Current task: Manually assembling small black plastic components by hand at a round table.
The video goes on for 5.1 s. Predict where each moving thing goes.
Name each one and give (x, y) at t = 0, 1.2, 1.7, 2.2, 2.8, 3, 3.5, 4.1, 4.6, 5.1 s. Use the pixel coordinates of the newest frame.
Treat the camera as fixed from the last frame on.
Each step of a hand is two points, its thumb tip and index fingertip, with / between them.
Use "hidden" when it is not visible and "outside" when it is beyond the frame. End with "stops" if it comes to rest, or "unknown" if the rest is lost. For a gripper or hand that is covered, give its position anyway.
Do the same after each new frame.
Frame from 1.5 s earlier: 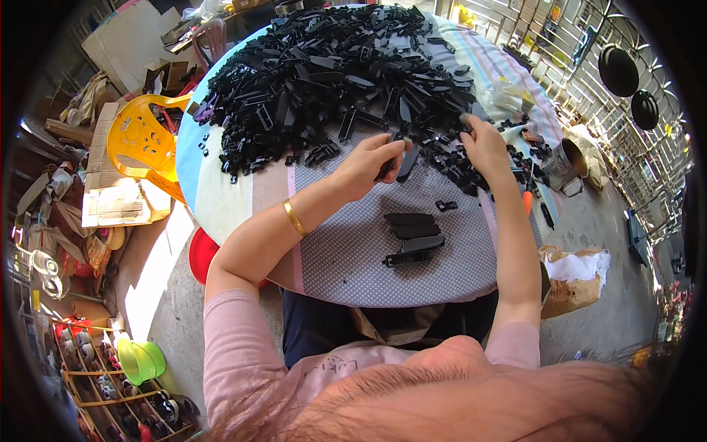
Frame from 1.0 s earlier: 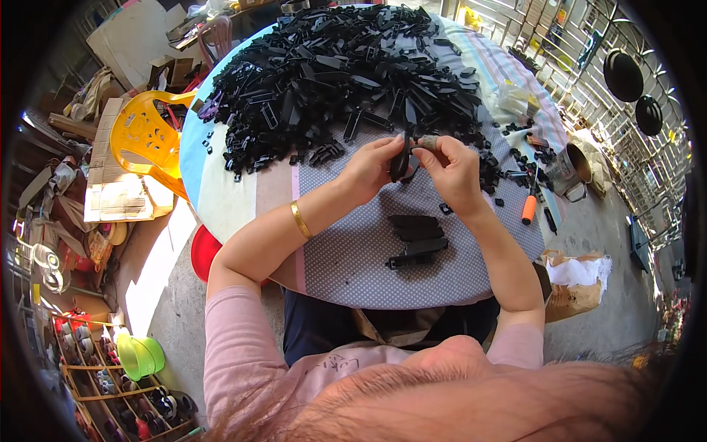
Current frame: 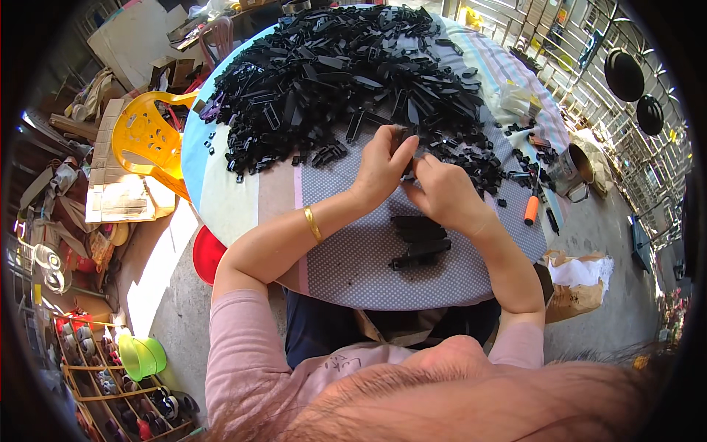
black oblong plastic housing: (407, 157) (419, 233) stops
black oblong plastic housing: hidden (423, 176) (411, 144) (415, 162) (414, 161) (412, 166) (399, 156) (402, 156) (406, 159) (404, 163)
left hand: (413, 139)/(404, 137) (415, 184)/(414, 161) (403, 135)/(405, 122) (414, 144)/(425, 140) (414, 155)/(415, 156) (410, 157)/(411, 159) (403, 134)/(415, 147) (396, 135)/(412, 139) (405, 136)/(413, 140) (408, 143)/(401, 145)
right hand: (407, 185)/(417, 174) (444, 143)/(440, 131) (426, 148)/(426, 142) (429, 151)/(435, 148) (414, 170)/(421, 168) (414, 173)/(420, 171) (452, 137)/(452, 128) (420, 159)/(422, 146) (420, 162)/(426, 155) (409, 179)/(416, 175)

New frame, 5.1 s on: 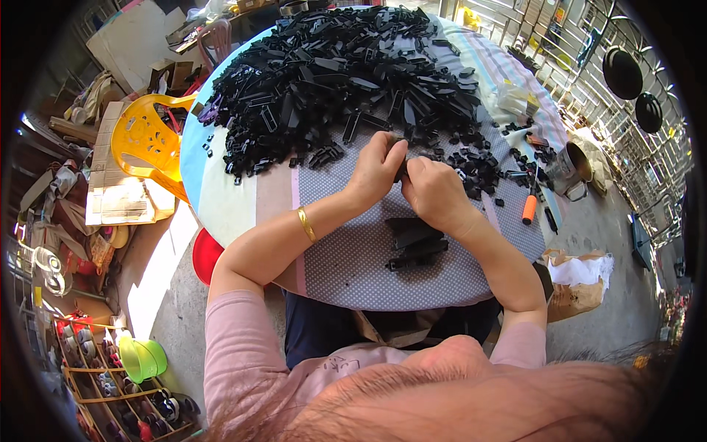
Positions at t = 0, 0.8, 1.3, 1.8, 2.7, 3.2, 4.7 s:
black oblong plastic housing: (400, 164) (405, 212) (405, 212) (405, 212) (405, 212) hidden hidden
black oblong plastic housing: (374, 122) (376, 122) (381, 123) (408, 149) (405, 152) hidden hidden
black oblong plastic housing: hidden hidden hidden hidden hidden (384, 124) (392, 139)
left hand: (403, 144)/(397, 146) (380, 131)/(366, 122) (381, 125)/(384, 120) (406, 145)/(414, 138) (407, 148)/(399, 138) (379, 111)/(390, 113) (393, 132)/(403, 139)
right hand: (405, 180)/(412, 175) (437, 142)/(437, 131) (455, 137)/(451, 124) (431, 149)/(428, 131) (403, 184)/(412, 183) (403, 151)/(410, 152) (454, 212)/(454, 196)

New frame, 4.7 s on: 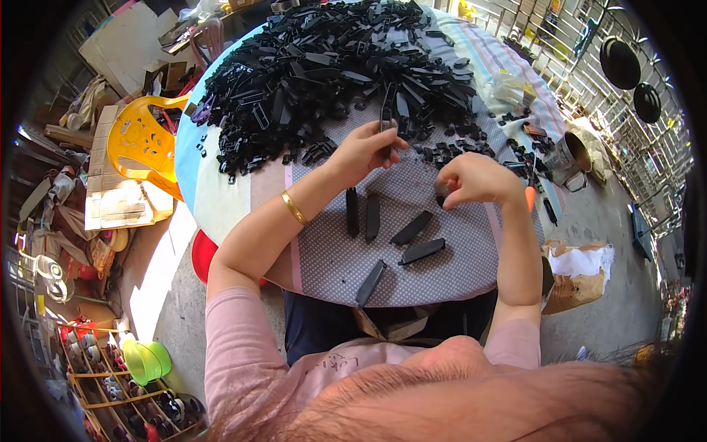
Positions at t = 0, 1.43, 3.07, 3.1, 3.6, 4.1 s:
black oblong plastic housing: (386, 133) (409, 145) (393, 229) stops
black oblong plastic housing: hidden (392, 141) (392, 141) (392, 141) (395, 135) (413, 158)
small black plastic clip: hidden hidden (447, 199) (447, 196) (437, 165) (425, 130)
left hand: (387, 125)/(397, 132) (407, 149)/(407, 155) (400, 216)/(401, 209) (399, 212)/(398, 208) (395, 139)/(395, 126) (407, 155)/(418, 144)
right hand: (451, 205)/(451, 189) (418, 155)/(426, 154) (451, 197)/(449, 184) (451, 205)/(448, 190) (427, 147)/(434, 142) (432, 133)/(428, 123)

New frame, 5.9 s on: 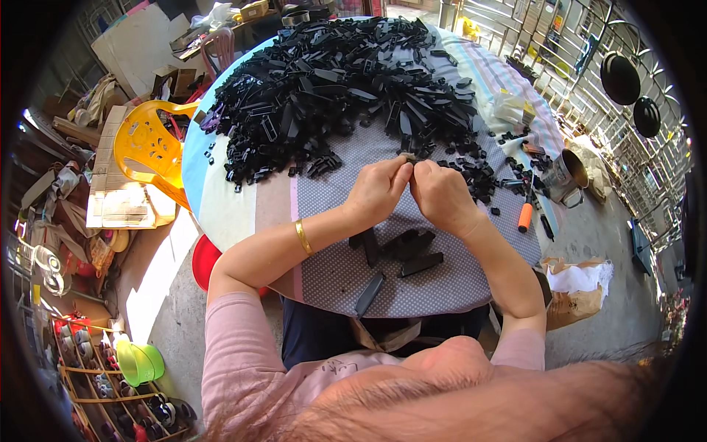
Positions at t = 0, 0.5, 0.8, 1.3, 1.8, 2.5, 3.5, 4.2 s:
black oblong plastic housing: (411, 169) (389, 170) (390, 162) (399, 167) (400, 170) (400, 178) (401, 228) (401, 228)
left hand: (407, 167)/(406, 168) (396, 149)/(406, 156) (390, 147)/(403, 154) (392, 148)/(403, 154) (394, 148)/(404, 158) (407, 159)/(399, 163) (419, 150)/(392, 153) (388, 135)/(400, 139)
right hand: (411, 178)/(419, 179) (429, 167)/(433, 155) (423, 169)/(430, 159) (409, 166)/(408, 160) (415, 160)/(428, 165) (405, 187)/(414, 186) (453, 161)/(458, 156) (425, 148)/(427, 138)

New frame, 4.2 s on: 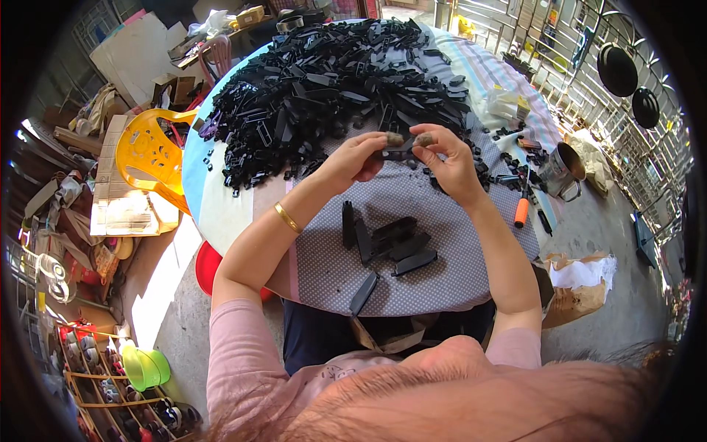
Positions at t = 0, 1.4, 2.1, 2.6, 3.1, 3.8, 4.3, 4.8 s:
black oblong plastic housing: (389, 155) (391, 175) (398, 172) (396, 170) (384, 170) (392, 171) (392, 178) (388, 177)
left hand: (380, 137)/(393, 140) (392, 153)/(403, 153) (400, 164)/(399, 169) (396, 154)/(407, 163) (392, 158)/(402, 163) (383, 151)/(396, 160) (393, 155)/(398, 164) (390, 153)/(386, 162)
right hand: (416, 148)/(418, 138) (408, 163)/(413, 156) (402, 178)/(411, 178) (404, 172)/(417, 169) (432, 180)/(441, 173) (403, 165)/(407, 162) (401, 178)/(412, 175) (393, 196)/(400, 195)

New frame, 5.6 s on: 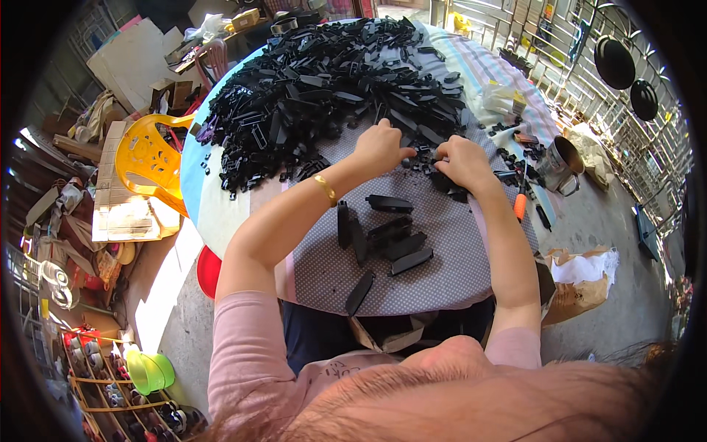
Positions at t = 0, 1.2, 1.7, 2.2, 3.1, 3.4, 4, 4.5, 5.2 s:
black oblong plastic housing: hidden (390, 171) (400, 163) (400, 168) (385, 161) (383, 157) (386, 167) (389, 171) (392, 220)
left hand: (412, 152)/(395, 144) (391, 150)/(398, 154) (396, 154)/(397, 166) (396, 157)/(396, 163) (375, 140)/(394, 149) (376, 141)/(389, 145) (387, 148)/(392, 151) (387, 151)/(384, 155) (408, 209)/(401, 196)
right hand: (437, 163)/(439, 157) (403, 160)/(409, 160) (406, 167)/(414, 165) (401, 173)/(409, 172) (424, 155)/(427, 149) (419, 151)/(419, 140) (399, 170)/(399, 163) (392, 188)/(400, 185) (437, 144)/(443, 129)

